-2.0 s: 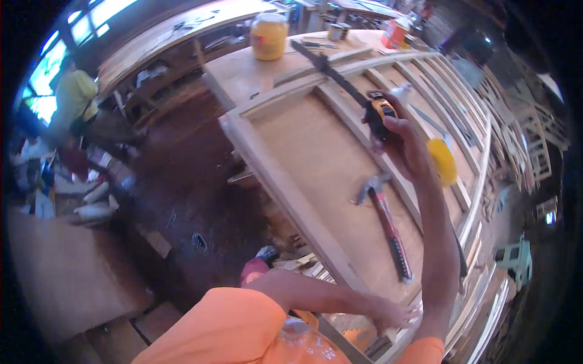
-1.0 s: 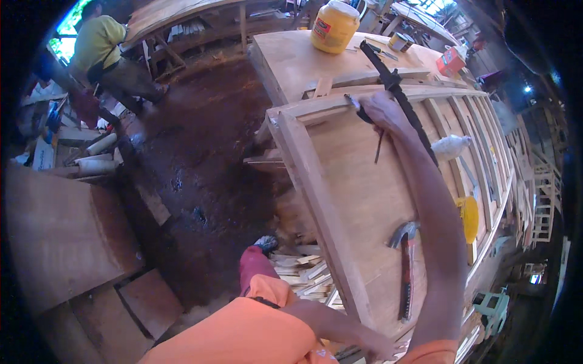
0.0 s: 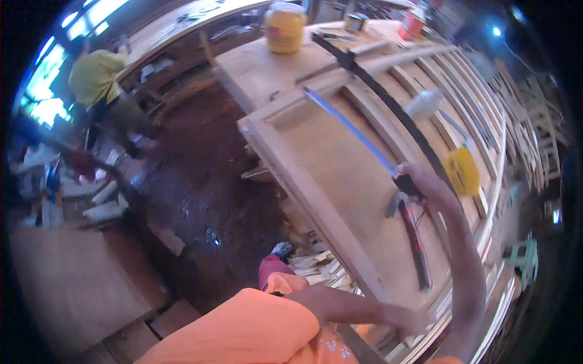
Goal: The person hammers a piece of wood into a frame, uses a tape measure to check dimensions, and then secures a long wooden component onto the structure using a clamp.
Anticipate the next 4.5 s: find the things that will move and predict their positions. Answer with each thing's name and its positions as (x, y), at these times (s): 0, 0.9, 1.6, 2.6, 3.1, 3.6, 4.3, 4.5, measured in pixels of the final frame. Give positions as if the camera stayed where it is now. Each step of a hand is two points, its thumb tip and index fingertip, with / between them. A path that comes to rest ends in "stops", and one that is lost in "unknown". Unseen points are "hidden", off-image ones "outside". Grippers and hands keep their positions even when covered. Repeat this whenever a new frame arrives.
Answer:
black and yellow tape measure: (407, 185) (446, 314) (446, 312) stops
right hand: (403, 168)/(402, 179) (444, 312)/(445, 308) (444, 310)/(443, 308) (444, 309)/(444, 304) stops

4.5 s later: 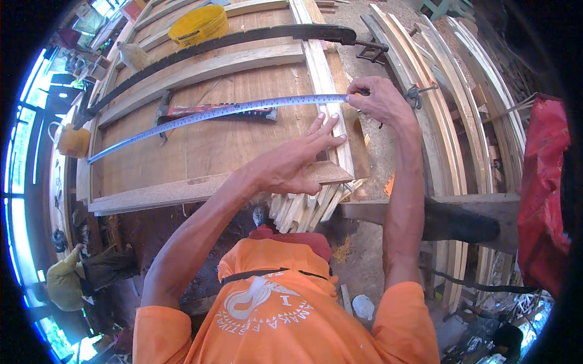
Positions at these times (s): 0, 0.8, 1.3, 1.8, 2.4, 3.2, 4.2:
black and yellow tape measure: (361, 94) (361, 94) (362, 92) (326, 49) (192, 81) (173, 112) (116, 139)
left hand: (317, 190)/(345, 139) (317, 192)/(345, 139) (317, 194)/(346, 137) (338, 186)/(352, 142) (363, 183)/(380, 151) (362, 185)/(379, 154) (343, 187)/(358, 140)
right hand: (351, 96)/(354, 93) (352, 97)/(356, 94) (352, 94)/(355, 90) (299, 53)/(315, 54) (177, 92)/(190, 88) (147, 105)/(171, 108) (112, 147)/(121, 134)

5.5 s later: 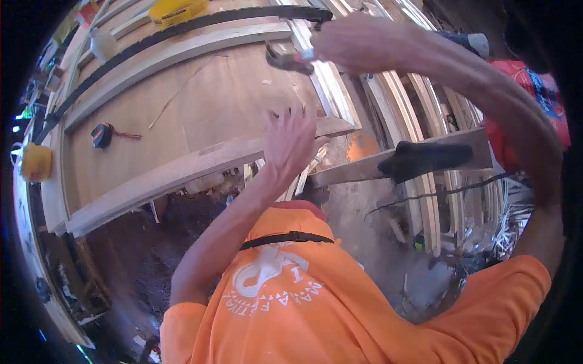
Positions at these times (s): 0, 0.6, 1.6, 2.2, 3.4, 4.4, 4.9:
claw hammer with red and black handle: (360, 50) (369, 71) (369, 68) (354, 195) (330, 85) (226, 93) (235, 92)
long black bar clamp: (169, 34) (169, 34) (169, 34) (169, 34) (169, 34) (169, 34) (178, 50)
wooden rail with mitred ends: (205, 161) (209, 160) (195, 163) (227, 168) (164, 184) (196, 184) (196, 184)
left hand: (324, 141)/(308, 114) (327, 138)/(306, 116) (318, 136)/(318, 105) (314, 143)/(341, 96) (325, 149)/(343, 116) (330, 143)/(345, 103) (313, 153)/(339, 99)
right hand: (329, 54)/(332, 51) (328, 90)/(328, 84) (368, 73)/(368, 74) (368, 179)/(353, 181) (293, 81)/(292, 79) (231, 75)/(212, 66) (345, 34)/(329, 39)

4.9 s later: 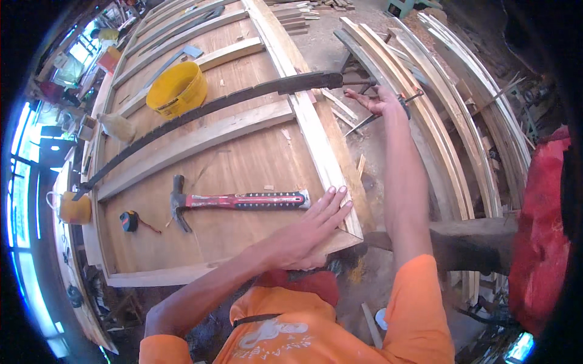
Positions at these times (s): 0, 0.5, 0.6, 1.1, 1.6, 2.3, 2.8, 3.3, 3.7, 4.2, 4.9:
long black bar clamp: (200, 112) (198, 114) (197, 115) (205, 113) (201, 115) (196, 114) (192, 112) (198, 98) stops
left hand: (321, 257)/(351, 201) (325, 263)/(350, 201) (324, 263)/(351, 202) (319, 260)/(349, 202) (319, 263)/(351, 202) (329, 260)/(352, 201) (323, 260)/(352, 201) (325, 250)/(353, 196) (326, 250)/(349, 193) (334, 256)/(346, 218) (355, 236)/(368, 204)
right hand: (370, 83)/(354, 90) (364, 85)/(351, 83) (362, 84)/(350, 82) (347, 76)/(352, 88) (338, 59)/(343, 72) (364, 117)/(360, 110) (379, 49)/(370, 61) (389, 204)/(387, 195) (383, 210)/(388, 197) (171, 213)/(175, 203) (135, 222)/(121, 208)

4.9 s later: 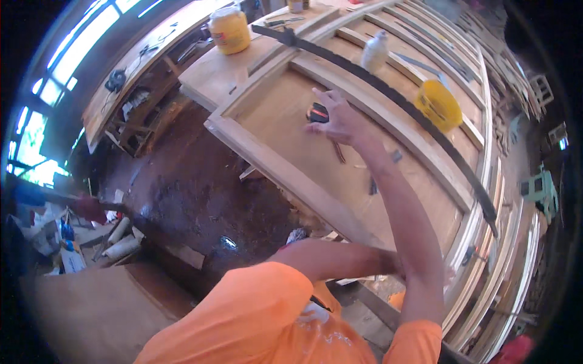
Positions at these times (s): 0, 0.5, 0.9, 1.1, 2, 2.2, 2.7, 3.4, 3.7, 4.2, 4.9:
black and yellow tape measure: (318, 115) (320, 106) (280, 78) (252, 72) (475, 207) (491, 259) (473, 278) (472, 270) stops
wooden rail with mitred ends: (296, 182) (296, 182) (296, 182) (296, 182) (296, 182) (296, 182) (296, 182) (296, 182) (296, 182) (323, 205) (348, 225)
left hand: (415, 298)/(435, 289) (427, 302)/(447, 290) (444, 302)/(462, 287) (447, 305)/(465, 289) (413, 313)/(450, 286) (408, 300)/(447, 280) (409, 293)/(449, 280) (409, 289)/(450, 281) (407, 289)/(448, 282) (412, 291)/(438, 279) (406, 286)/(426, 280)
right hand: (314, 120)/(317, 96) (326, 98)/(312, 91) (272, 59)/(273, 72) (237, 72)/(251, 68) (465, 205)/(464, 203) (486, 258)/(486, 254) (470, 274)/(473, 273) (467, 265)/(471, 265) stops

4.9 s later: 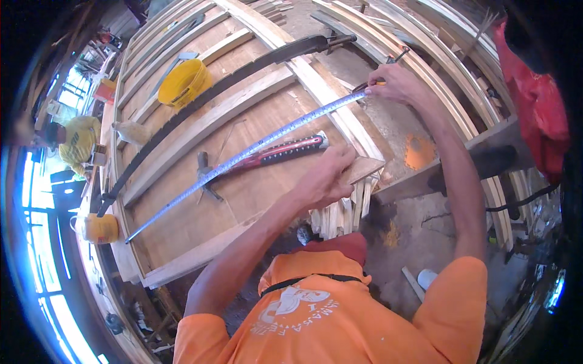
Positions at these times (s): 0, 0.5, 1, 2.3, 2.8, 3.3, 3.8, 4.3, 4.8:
black and yellow tape measure: (378, 86) (378, 83) (379, 83) (363, 43) (368, 50) (359, 47) (359, 46) (361, 57) (364, 73)
claw hammer with red and black handle: (260, 158) (260, 158) (260, 158) (255, 168) (267, 229) (327, 161) (337, 162) (330, 169) (333, 189)
left hand: (348, 186)/(353, 158) (350, 185)/(354, 156) (304, 158)/(301, 153) (257, 156)/(252, 162) (269, 218)/(266, 213) (331, 148)/(328, 147) (341, 152)/(332, 145) (335, 155)/(330, 151) (342, 173)/(334, 166)
right hand: (368, 90)/(372, 83) (369, 89)/(372, 83) (367, 86)/(372, 81) (354, 49)/(360, 43) (357, 57)/(362, 50) (349, 55)/(355, 49) (349, 54)/(354, 48) (351, 65)/(356, 58) (356, 80)/(360, 73)

